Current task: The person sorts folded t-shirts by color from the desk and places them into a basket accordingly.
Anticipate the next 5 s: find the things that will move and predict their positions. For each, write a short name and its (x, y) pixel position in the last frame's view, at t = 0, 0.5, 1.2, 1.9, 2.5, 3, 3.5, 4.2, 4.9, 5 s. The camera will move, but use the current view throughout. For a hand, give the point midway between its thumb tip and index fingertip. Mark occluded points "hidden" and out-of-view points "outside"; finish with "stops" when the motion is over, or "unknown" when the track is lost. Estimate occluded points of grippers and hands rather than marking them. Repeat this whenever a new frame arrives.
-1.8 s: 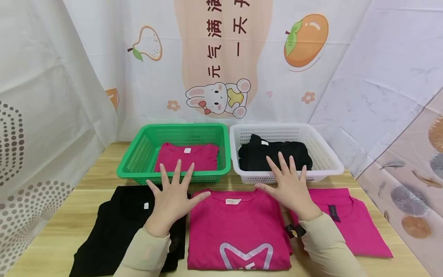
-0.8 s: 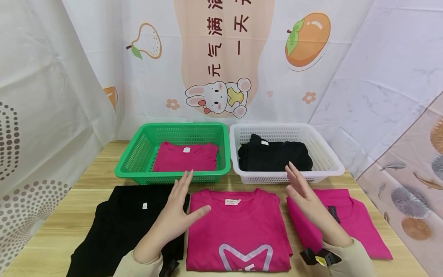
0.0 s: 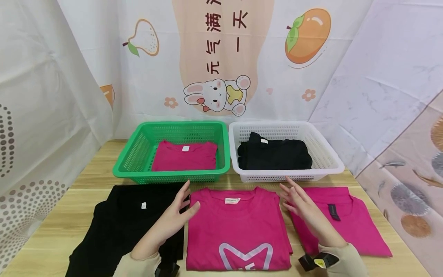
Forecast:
pink t-shirt with star print: (238, 229) (238, 229) (238, 229) (238, 229) (239, 230) (239, 230) (239, 230) (239, 230) (232, 223) (230, 220)
left hand: (191, 193) (188, 192) (179, 190) (188, 198) (197, 205) (205, 223) (204, 225) (203, 224) (191, 218) (188, 215)
right hand: (287, 184) (288, 187) (289, 191) (283, 194) (273, 205) (267, 220) (267, 222) (268, 222) (270, 215) (269, 212)

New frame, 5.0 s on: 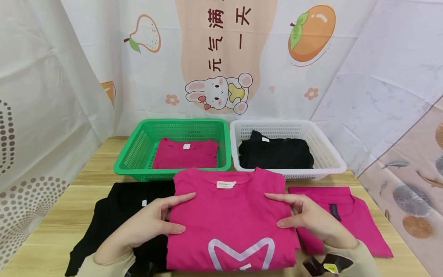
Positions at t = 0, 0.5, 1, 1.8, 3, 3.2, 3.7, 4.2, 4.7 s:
pink t-shirt with star print: (231, 219) (218, 194) (205, 160) (188, 140) (182, 156) stops
left hand: (189, 213) (174, 185) (163, 148) (150, 130) (139, 135) (142, 133) (142, 143) (147, 171) (139, 194)
right hand: (270, 211) (256, 183) (245, 147) (219, 128) (219, 133) (218, 131) (223, 135) (215, 154) (200, 183)

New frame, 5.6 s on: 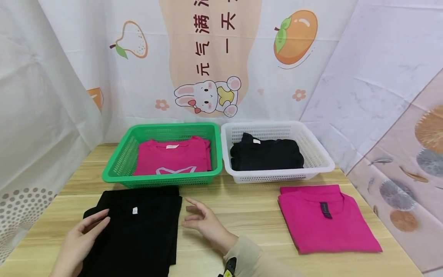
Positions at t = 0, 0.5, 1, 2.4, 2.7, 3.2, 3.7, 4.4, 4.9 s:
black folded t-shirt: (127, 235) (127, 235) (130, 235) (158, 236) (159, 232) (169, 226) (184, 208) (199, 190) (217, 183)
left hand: (104, 215) (89, 213) (86, 217) (128, 234) (127, 229) (135, 218) (146, 194) (160, 176) (179, 174)
right hand: (181, 213) (179, 216) (177, 219) (181, 235) (187, 232) (199, 223) (216, 199) (236, 167) (254, 157)

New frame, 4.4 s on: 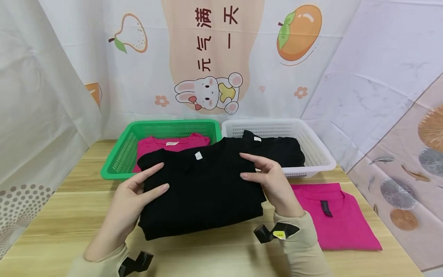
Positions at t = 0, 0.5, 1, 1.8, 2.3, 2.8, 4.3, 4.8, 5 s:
black folded t-shirt: (201, 189) (219, 182) (235, 169) (257, 149) (264, 139) (267, 139) (267, 151) stops
left hand: (161, 174) (181, 172) (195, 160) (220, 138) (229, 127) (232, 126) (234, 133) (239, 149) (243, 157)
right hand: (239, 166) (257, 156) (271, 145) (290, 127) (298, 118) (299, 117) (306, 125) (309, 137) (309, 143)

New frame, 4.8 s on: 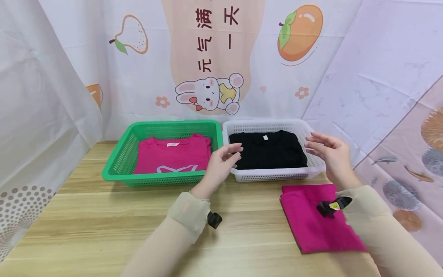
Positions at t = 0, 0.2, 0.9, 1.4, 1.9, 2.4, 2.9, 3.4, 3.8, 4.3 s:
pink t-shirt with black label: (325, 222) (325, 222) (325, 222) (325, 222) (325, 222) (325, 222) (325, 222) (325, 222) (318, 219) (304, 215)
left hand: (240, 150) (244, 158) (259, 176) (271, 190) (279, 200) (282, 205) (283, 210) (282, 210) (280, 209) (265, 199)
right hand: (311, 138) (311, 144) (317, 164) (328, 175) (336, 184) (353, 187) (350, 193) (347, 195) (343, 195) (337, 197)

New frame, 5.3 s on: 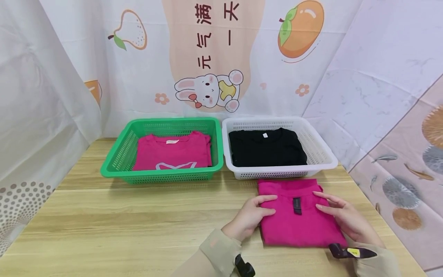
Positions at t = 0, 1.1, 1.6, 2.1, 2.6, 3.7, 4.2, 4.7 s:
pink t-shirt with black label: (298, 214) (297, 217) (288, 216) (280, 215) (269, 216) (235, 174) (211, 160) (197, 154)
left hand: (277, 206) (273, 207) (263, 207) (256, 207) (243, 209) (202, 170) (175, 154) (159, 148)
right hand: (314, 199) (310, 211) (305, 208) (301, 207) (291, 208) (263, 161) (244, 145) (229, 140)

